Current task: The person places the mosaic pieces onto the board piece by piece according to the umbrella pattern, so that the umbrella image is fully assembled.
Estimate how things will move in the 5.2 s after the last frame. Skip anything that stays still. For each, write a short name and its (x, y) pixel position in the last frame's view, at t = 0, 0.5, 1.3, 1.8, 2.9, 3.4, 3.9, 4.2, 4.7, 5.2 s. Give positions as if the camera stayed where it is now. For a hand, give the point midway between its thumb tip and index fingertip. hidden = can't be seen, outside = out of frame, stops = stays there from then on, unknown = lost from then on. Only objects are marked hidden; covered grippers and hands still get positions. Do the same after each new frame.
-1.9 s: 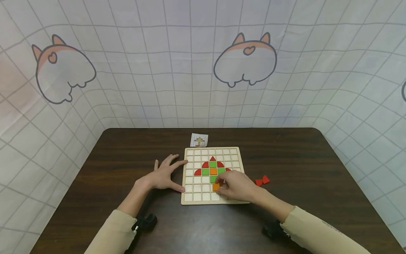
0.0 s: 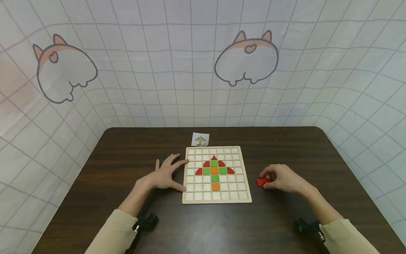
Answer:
red quarter-circle tile: (260, 182) (260, 182) (250, 180) (235, 185) (217, 194) stops
right hand: (259, 180) (256, 180) (247, 180) (233, 185) (216, 192) (215, 192) (231, 183) (242, 179) (259, 176) (265, 175)

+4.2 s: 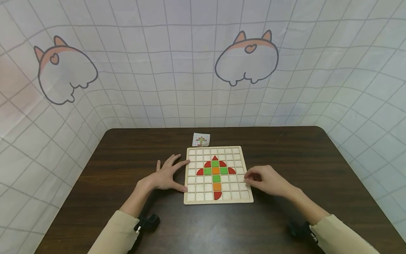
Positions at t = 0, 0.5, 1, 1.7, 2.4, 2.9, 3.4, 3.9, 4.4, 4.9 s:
red quarter-circle tile: hidden hidden (268, 179) (264, 176) (260, 174) (248, 176) (231, 183) (217, 190) (209, 195) (209, 196)
right hand: (243, 179) (260, 175) (266, 175) (261, 175) (257, 174) (246, 176) (230, 182) (217, 190) (210, 194) (208, 196)

